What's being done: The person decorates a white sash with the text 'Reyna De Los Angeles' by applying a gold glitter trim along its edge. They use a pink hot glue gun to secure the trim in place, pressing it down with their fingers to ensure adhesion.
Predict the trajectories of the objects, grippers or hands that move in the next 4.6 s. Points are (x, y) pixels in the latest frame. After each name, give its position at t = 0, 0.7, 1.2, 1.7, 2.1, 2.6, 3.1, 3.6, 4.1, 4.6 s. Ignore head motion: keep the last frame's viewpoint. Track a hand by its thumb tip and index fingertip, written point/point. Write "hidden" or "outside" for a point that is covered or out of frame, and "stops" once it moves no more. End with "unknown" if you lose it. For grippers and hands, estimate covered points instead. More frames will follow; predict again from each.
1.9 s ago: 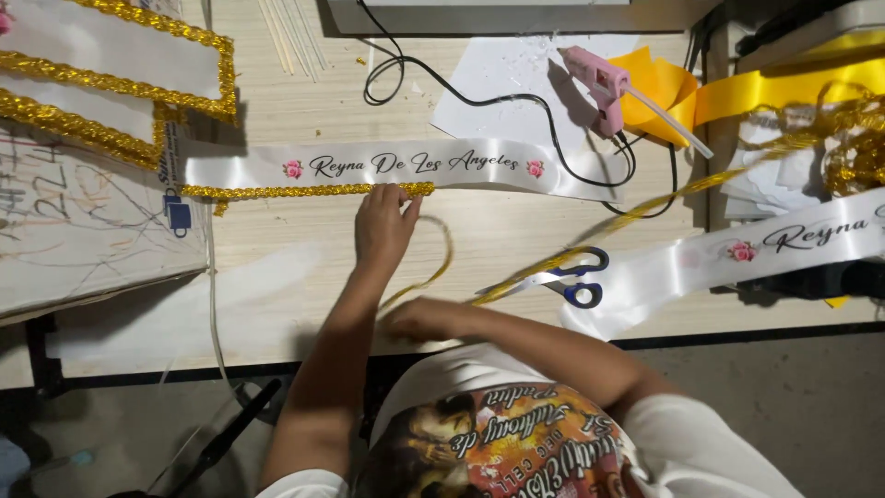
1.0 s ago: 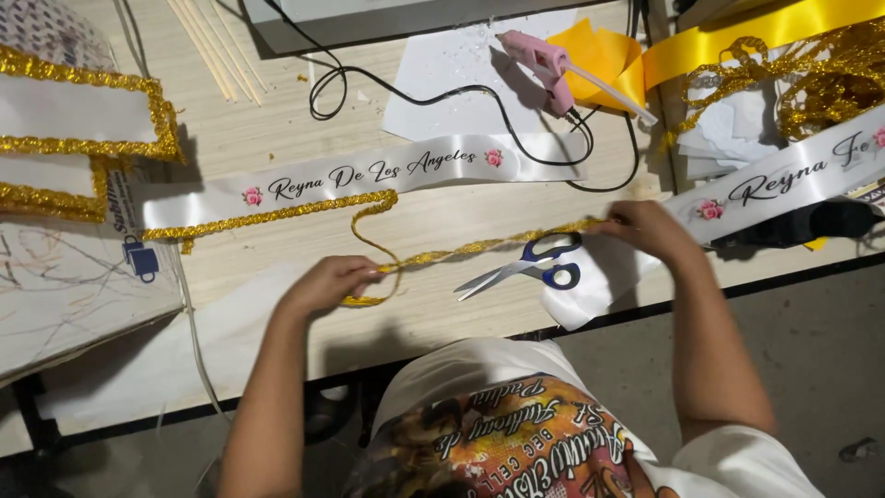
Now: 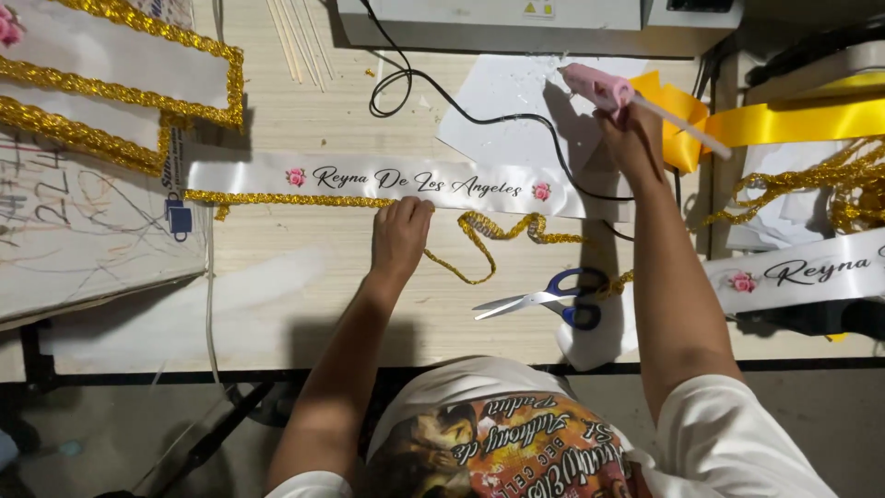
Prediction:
pink hot glue gun: (603, 89) (706, 63) (744, 9) (549, 117) (476, 177) (461, 183) stops
gold glitter trim: (477, 246) (473, 288) (470, 302) (469, 286) (467, 262) (471, 253) (469, 246) stops
left hand: (432, 214)/(429, 206) (475, 311)/(476, 300) (506, 255)/(501, 215) (452, 229)/(432, 206) (418, 212)/(416, 202) (422, 204)/(417, 200) stops
right hand: (602, 111)/(616, 101) (675, 91)/(681, 77) (705, 42)/(739, 25) (557, 143)/(556, 108) (497, 193)/(495, 189) (474, 193)/(480, 186) (469, 193)/(479, 178) (464, 192)/(483, 178) stops

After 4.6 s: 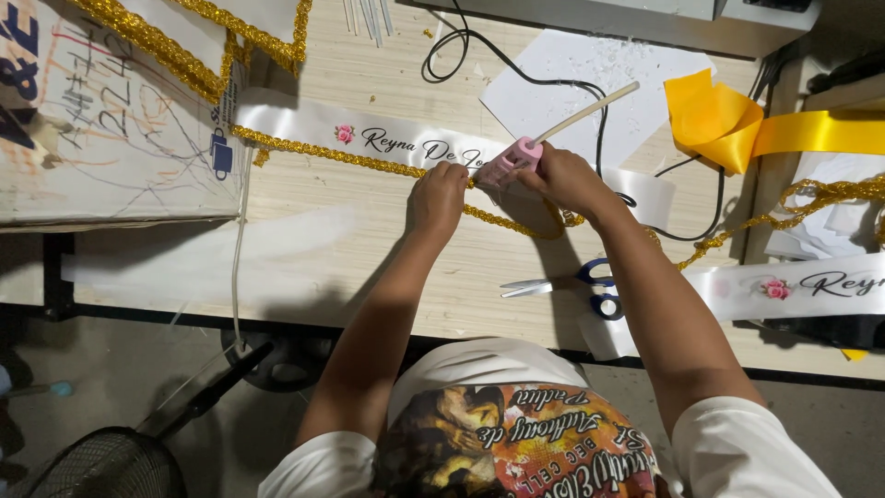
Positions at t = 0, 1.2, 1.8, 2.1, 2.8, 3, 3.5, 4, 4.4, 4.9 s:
pink hot glue gun: (512, 162) (541, 170) (552, 175) (586, 168) (683, 88) stops
gold glitter trim: (509, 225) (509, 225) (508, 225) (510, 225) (518, 222) (523, 213) (536, 226) (549, 222) (539, 200) (540, 204)
left hand: (466, 179)/(464, 176) (466, 179)/(463, 178) (463, 181)/(461, 179) (463, 183)/(461, 175) (470, 189)/(464, 177) (468, 182)/(463, 174) (472, 190)/(467, 180) (460, 199)/(481, 178) (465, 205)/(484, 180) (466, 203)/(481, 181)
right hand: (517, 176)/(538, 164) (548, 185)/(563, 169) (556, 189)/(573, 175) (594, 186)/(595, 195) (689, 144)/(705, 141) (572, 209)/(561, 189) (589, 240)/(576, 225) (634, 253)/(631, 241) (525, 208)/(537, 195) (538, 206)/(544, 201)

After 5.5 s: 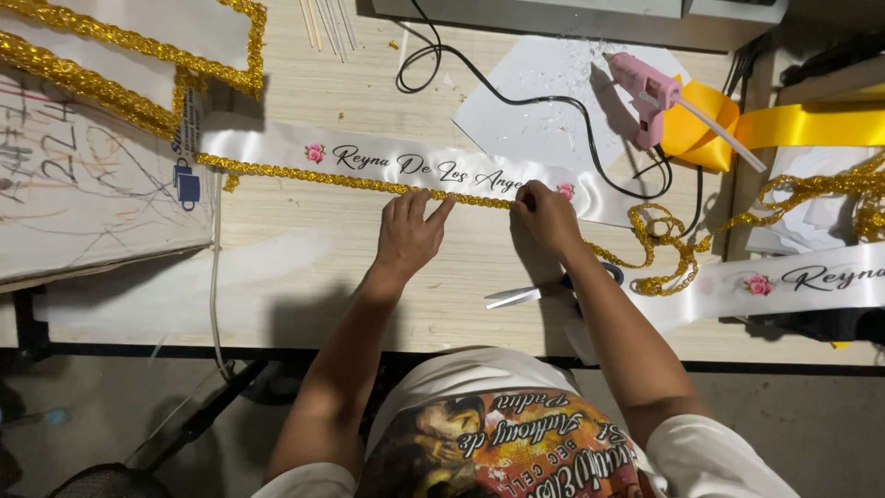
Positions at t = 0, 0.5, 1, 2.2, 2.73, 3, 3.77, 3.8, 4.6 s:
gold glitter trim: (509, 205) (496, 202) stops
left hand: (437, 219)/(450, 196) (439, 218)/(451, 195) (460, 229)/(463, 195) (458, 234)/(454, 198) (458, 233)/(454, 198) (457, 233)/(454, 201) (450, 230)/(443, 200) (450, 230)/(443, 200) (441, 224)/(440, 200)
right hand: (515, 204)/(522, 199) (510, 206)/(508, 197) (514, 222)/(506, 202) (482, 235)/(477, 208) (499, 235)/(495, 214) (509, 235)/(505, 213) (490, 233)/(489, 203) (492, 233)/(491, 204) (488, 228)/(489, 215)

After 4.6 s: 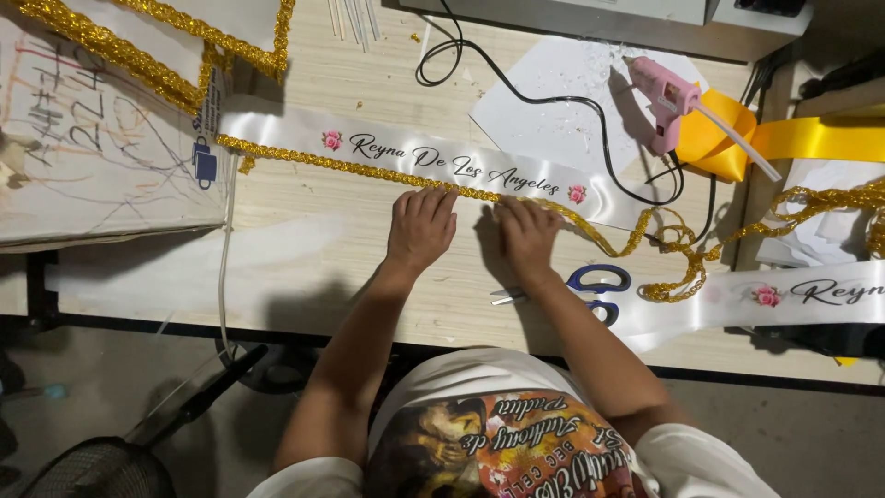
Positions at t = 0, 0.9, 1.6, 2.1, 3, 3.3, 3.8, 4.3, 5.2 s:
right hand: (501, 220)/(502, 207) (521, 223)/(517, 198) (583, 229)/(591, 222) (465, 214)/(469, 203) (505, 206)/(512, 197) (469, 203)/(471, 184) (480, 202)/(484, 192) (488, 215)/(491, 209) (576, 230)/(579, 229)

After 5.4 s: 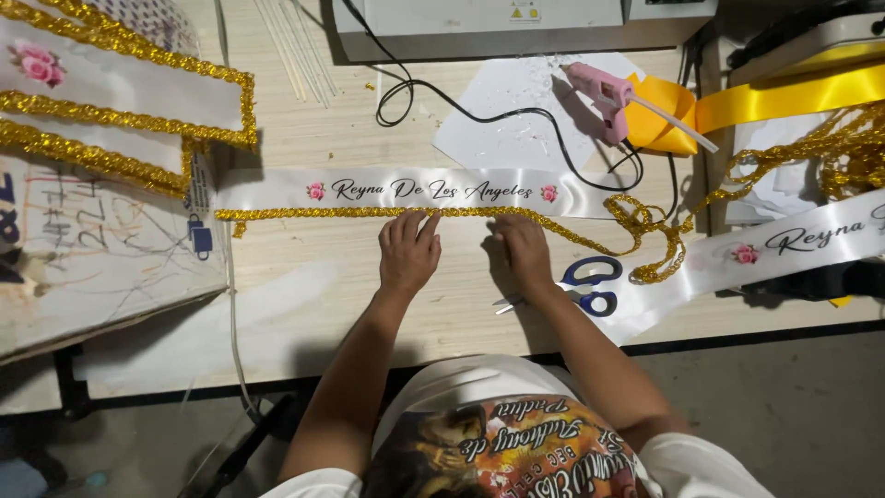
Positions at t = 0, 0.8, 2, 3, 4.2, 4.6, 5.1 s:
gold glitter trim: (492, 210) (497, 213) (496, 217) (491, 220) (445, 215) (386, 206) (400, 201)
white 'Reyna De Los Angeles' sash: (429, 188) (429, 188) (429, 188) (429, 188) (370, 176) (316, 182) (328, 180)
left hand: (436, 236)/(436, 213) (435, 235)/(436, 214) (435, 238)/(435, 215) (438, 243)/(436, 222) (160, 153)/(149, 158) (126, 175)/(107, 178) (391, 216)/(389, 205)
right hand: (497, 236)/(499, 230) (548, 231)/(550, 228) (521, 146)/(516, 152) (531, 211)/(532, 211) (568, 216)/(569, 216) (503, 223)/(497, 222) (495, 224)/(496, 215)

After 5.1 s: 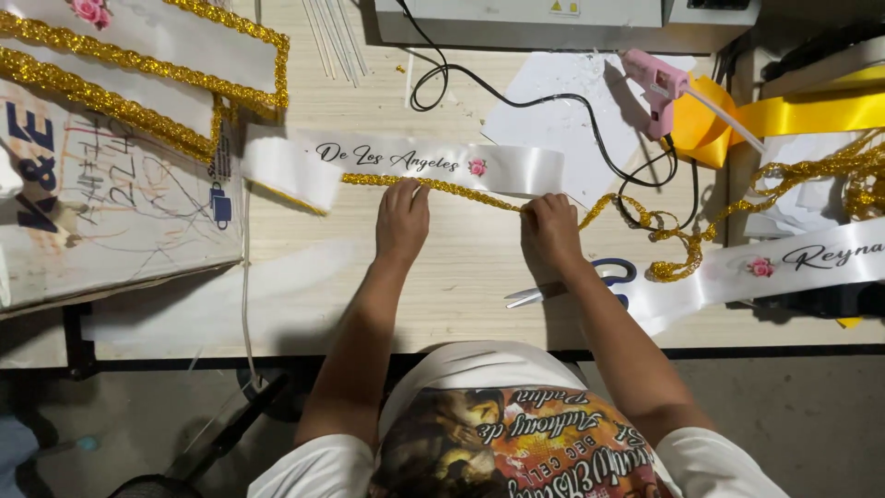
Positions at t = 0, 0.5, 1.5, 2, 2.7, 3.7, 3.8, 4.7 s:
pink hot glue gun: (658, 84) (658, 84) (658, 84) (658, 84) (676, 87) (659, 79) (676, 90) (679, 99)
gold glitter trim: (436, 184) (443, 192) (410, 249) (448, 239) (470, 241) (471, 239) (471, 239) (465, 233)
left hand: (426, 198)/(425, 186) (427, 193)/(424, 184) (350, 198)/(356, 205) (424, 194)/(413, 177) (433, 193)/(430, 183) (432, 187)/(434, 182) (432, 191)/(433, 184) (425, 189)/(427, 177)
right hand: (526, 215)/(528, 207) (575, 212)/(581, 206) (548, 252)/(550, 249) (512, 219)/(515, 200) (668, 122)/(709, 109) (649, 107)/(664, 89) (660, 118)/(684, 97) (673, 117)/(678, 95)

